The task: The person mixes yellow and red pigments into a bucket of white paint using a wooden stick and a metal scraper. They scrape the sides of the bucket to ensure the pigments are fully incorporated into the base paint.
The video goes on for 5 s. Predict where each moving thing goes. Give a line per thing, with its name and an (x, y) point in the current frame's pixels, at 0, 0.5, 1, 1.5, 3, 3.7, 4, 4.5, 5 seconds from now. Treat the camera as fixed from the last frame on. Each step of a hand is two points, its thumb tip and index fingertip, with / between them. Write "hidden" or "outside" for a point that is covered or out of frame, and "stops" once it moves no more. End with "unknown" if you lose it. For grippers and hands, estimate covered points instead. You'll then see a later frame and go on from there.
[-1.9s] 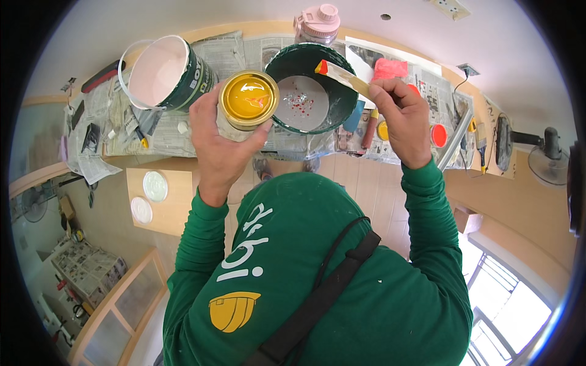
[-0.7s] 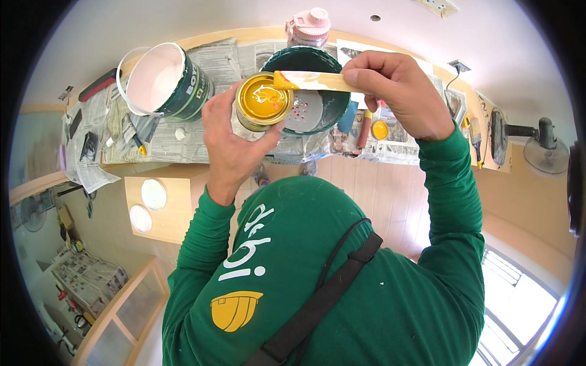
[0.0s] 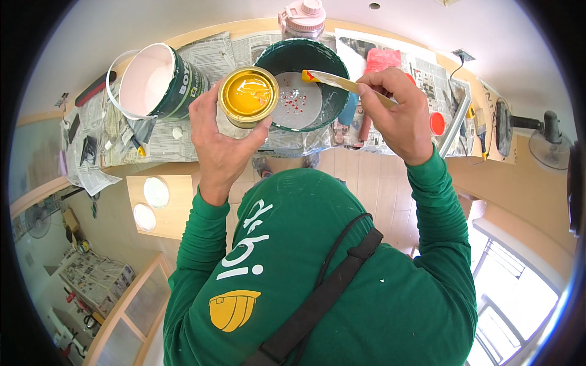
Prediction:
small can of yellow pigment: (248, 97) (247, 98) (267, 96) (267, 96) (232, 130) (295, 152) (396, 141) (417, 114) (417, 113)
wooden stick: (341, 83) (343, 81) (311, 101) (326, 110) (332, 88) (353, 99) (418, 126) (466, 128) (448, 137)
left hand: (263, 120)/(226, 83) (261, 122)/(223, 84) (281, 121)/(244, 81) (280, 121)/(243, 78) (251, 152)/(213, 113) (294, 179)/(283, 121) (377, 161)/(382, 114) (411, 126)/(409, 101) (365, 127)/(364, 102)
right hand: (362, 91)/(364, 84) (366, 89)/(367, 83) (348, 122)/(339, 104) (361, 127)/(361, 111) (348, 102)/(351, 96) (370, 108)/(356, 107) (419, 140)/(411, 133) (465, 140)/(460, 133) (444, 150)/(441, 147)

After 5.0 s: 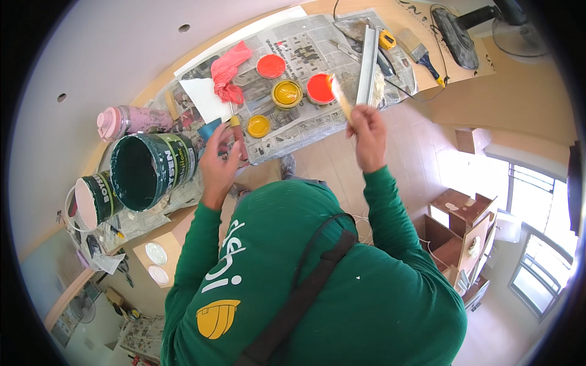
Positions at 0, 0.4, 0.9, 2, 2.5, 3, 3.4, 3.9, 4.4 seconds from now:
wooden stick: (342, 97) (315, 54) stops
grey metal channel scraper: (368, 66) (368, 66) (394, 76) (149, 197) (151, 184) (142, 189) (147, 186) (142, 194) (143, 185)
green bucket of greyish paint: (152, 170) (152, 170) (152, 170) (165, 174) stops
left hand: (238, 145)/(224, 123) (221, 178)/(206, 161) (125, 201)/(133, 189) (134, 175)/(131, 160) (129, 175)/(126, 160) (129, 170)/(127, 156) stops
right hand: (353, 113)/(350, 110) (333, 53)/(341, 50) (389, 55)/(402, 51) (163, 187)/(158, 172) (169, 184)/(163, 175) (160, 186)/(155, 177) (162, 182)/(158, 168) (157, 182)/(153, 168) (160, 181)/(157, 166)

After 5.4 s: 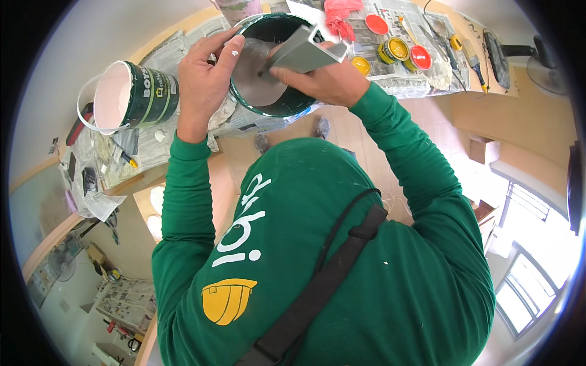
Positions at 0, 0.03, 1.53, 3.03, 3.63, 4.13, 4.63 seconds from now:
grey metal channel scraper: (302, 53) (301, 50) (310, 38) (300, 53) (310, 44) (318, 43) (315, 39)
left hand: (235, 41)/(235, 30) (234, 41)/(235, 30) (245, 37)/(242, 25) (239, 39)/(236, 28) (244, 38)/(240, 26) (247, 39)/(245, 26) (249, 38)/(247, 26)
right hand: (279, 70)/(273, 55) (278, 67)/(273, 52) (277, 67)/(276, 48) (278, 66)/(274, 48) (280, 70)/(278, 55) (283, 69)/(280, 52) (284, 65)/(283, 48)

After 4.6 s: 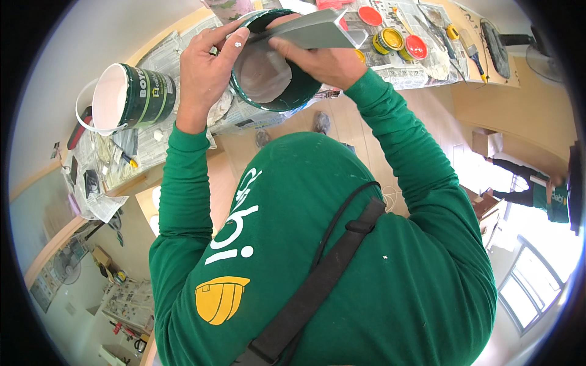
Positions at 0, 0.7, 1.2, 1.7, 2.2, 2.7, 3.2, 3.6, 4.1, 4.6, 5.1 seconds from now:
grey metal channel scraper: (307, 32) (293, 41) (298, 53) (306, 51) (305, 51) (314, 48) (315, 37) (301, 62) (306, 62) (272, 56) (277, 99)
left hand: (241, 35)/(240, 23) (240, 31)/(238, 20) (235, 29)/(234, 19) (242, 29)/(240, 18) (245, 30)/(243, 19) (245, 27)/(243, 18) (243, 27)/(242, 18) (249, 29)/(245, 18) (253, 28)/(250, 17) (228, 30)/(232, 21) (233, 32)/(236, 20)
right hand: (277, 59)/(276, 43) (268, 61)/(269, 43) (272, 61)/(267, 46) (280, 65)/(279, 47) (273, 65)/(274, 45) (279, 64)/(282, 49) (279, 59)/(278, 43) (281, 76)/(276, 59) (282, 70)/(280, 53) (261, 67)/(251, 42) (262, 100)/(242, 82)

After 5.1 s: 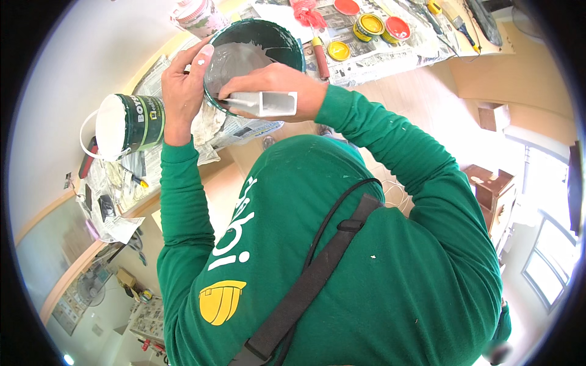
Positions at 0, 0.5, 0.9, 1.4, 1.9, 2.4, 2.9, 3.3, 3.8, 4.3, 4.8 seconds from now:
grey metal channel scraper: (261, 103) (299, 48) (282, 75) (287, 72) (296, 51) (297, 113) (275, 89) (280, 65) (284, 77) (291, 80) (295, 60)
green bucket of greyish paint: (254, 68) (254, 66) (257, 66) (262, 64) (257, 65) (251, 70) (257, 71) (257, 70) (261, 69) (264, 67) (267, 68)
left hand: (208, 48)/(210, 36) (216, 46)/(215, 35) (224, 42)/(222, 32) (231, 41)/(229, 32) (222, 44)/(221, 34) (210, 54)/(209, 41) (219, 57)/(216, 42) (223, 53)/(218, 40) (227, 50)/(223, 37) stops
right hand: (247, 107)/(224, 93) (267, 67)/(260, 56) (262, 81)/(254, 66) (267, 77)/(260, 62) (263, 67)/(257, 52) (276, 114)/(254, 98) (268, 91)/(250, 74) (260, 80)/(253, 65) (260, 83)/(254, 68) (266, 82)/(259, 67) (268, 79)/(261, 65)

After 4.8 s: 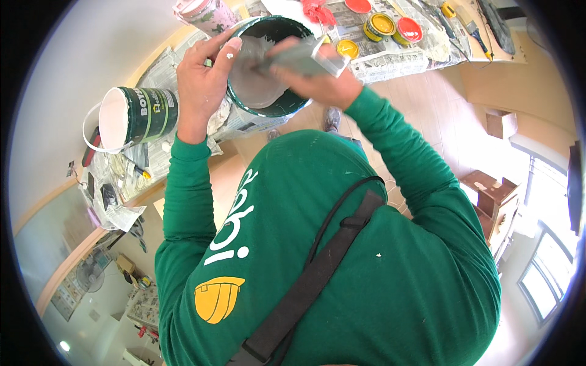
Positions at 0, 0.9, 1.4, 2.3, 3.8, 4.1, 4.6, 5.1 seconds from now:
grey metal channel scraper: (300, 59) (299, 37) (300, 48) (324, 62) (314, 60) (305, 81) (302, 99) (306, 119)
green bucket of greyish paint: (271, 66) (263, 62) (259, 58) (261, 54) (270, 64) (269, 65) (260, 69) (259, 70)
left hand: (231, 44)/(231, 31) (222, 39)/(223, 28) (221, 36)/(221, 27) (224, 29)/(224, 23) (234, 43)/(231, 31) (230, 48)/(228, 33) (220, 54)/(218, 38) (214, 58)/(213, 41)
right hand: (271, 77)/(265, 63) (271, 63)/(263, 48) (280, 64)/(268, 49) (294, 61)/(291, 48) (290, 68)/(277, 48) (284, 80)/(269, 67) (281, 101)/(258, 84) (299, 105)/(266, 92)

